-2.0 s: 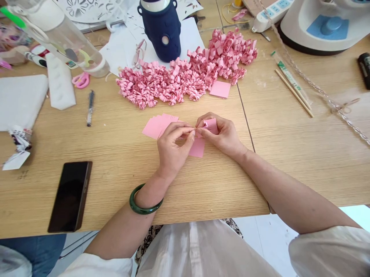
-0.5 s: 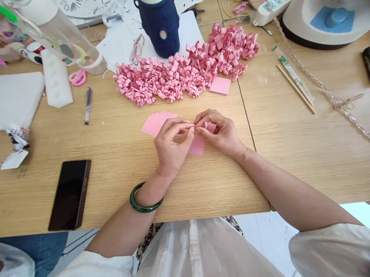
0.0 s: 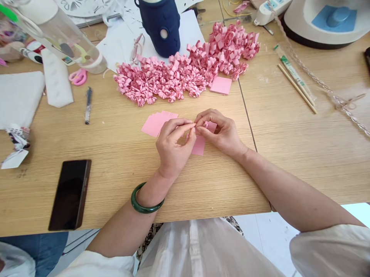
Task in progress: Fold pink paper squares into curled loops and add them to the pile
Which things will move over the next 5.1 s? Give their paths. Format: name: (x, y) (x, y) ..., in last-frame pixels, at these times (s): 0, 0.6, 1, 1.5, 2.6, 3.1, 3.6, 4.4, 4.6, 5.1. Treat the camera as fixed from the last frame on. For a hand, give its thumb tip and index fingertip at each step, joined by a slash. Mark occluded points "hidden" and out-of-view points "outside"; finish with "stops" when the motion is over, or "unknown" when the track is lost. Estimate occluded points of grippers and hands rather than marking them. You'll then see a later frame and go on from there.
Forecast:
left hand: (192, 129)/(198, 126) (194, 125)/(197, 124) (196, 128)/(196, 125) (195, 127)/(194, 127) (196, 129)/(194, 130) (198, 128)/(196, 130) outside (201, 126)/(199, 124) (195, 123)/(199, 125) (196, 128)/(199, 126)

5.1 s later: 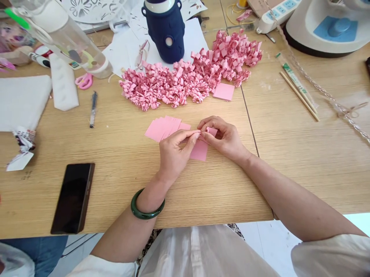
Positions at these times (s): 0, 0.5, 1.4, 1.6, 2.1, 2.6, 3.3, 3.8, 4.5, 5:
pink slit paper square: (208, 133) (208, 134) (204, 134) (203, 134) (203, 134) (202, 134) (200, 135) stops
left hand: (199, 134)/(202, 132) (198, 134)/(202, 132) (200, 135)/(197, 136) (199, 135)/(196, 136) (201, 134)/(195, 136) (200, 135)/(194, 137) (200, 136)/(194, 138) (194, 130)/(190, 123) (198, 132)/(198, 127) (198, 134)/(196, 136)

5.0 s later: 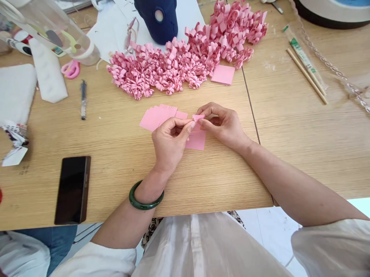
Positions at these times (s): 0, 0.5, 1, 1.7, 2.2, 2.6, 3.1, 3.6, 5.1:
left hand: (195, 121)/(193, 124) (197, 125)/(191, 130) (196, 125)/(188, 126) (181, 110)/(185, 107) (194, 122)/(194, 123) (196, 124)/(193, 126) (199, 126)/(195, 125) (196, 126)/(197, 122) (193, 120)/(194, 118)
right hand: (195, 121)/(201, 122) (194, 124)/(197, 125) (194, 126)/(195, 127) (195, 122)/(201, 124) (194, 123)/(200, 125) (197, 122)/(198, 123) (195, 121)/(199, 124) (198, 116)/(202, 120) (197, 121)/(200, 119)

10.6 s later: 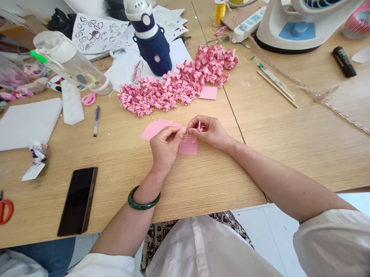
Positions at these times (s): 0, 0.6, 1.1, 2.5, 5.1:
pink slit paper square: (194, 134) (195, 135) (195, 133) (204, 148) (204, 148)
left hand: (186, 129)/(187, 131) (185, 128)/(184, 130) (172, 122)/(172, 126) unknown

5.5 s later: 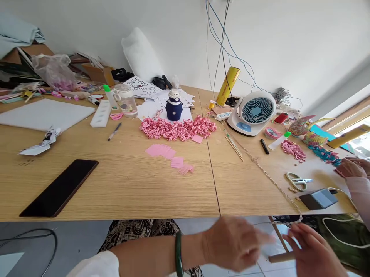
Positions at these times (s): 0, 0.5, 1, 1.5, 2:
navy blue bottle with white domed lid: (174, 105) (174, 105) (175, 105) (172, 85) (195, 124)
left hand: (256, 248)/(270, 236) (175, 120)/(159, 106) (180, 110)/(162, 97) (179, 96)/(165, 79) (201, 139)/(193, 107)
right hand: (295, 225)/(289, 220) (203, 156)/(198, 152) (201, 160)/(196, 154) (200, 161)/(194, 155) (191, 160)/(212, 134)

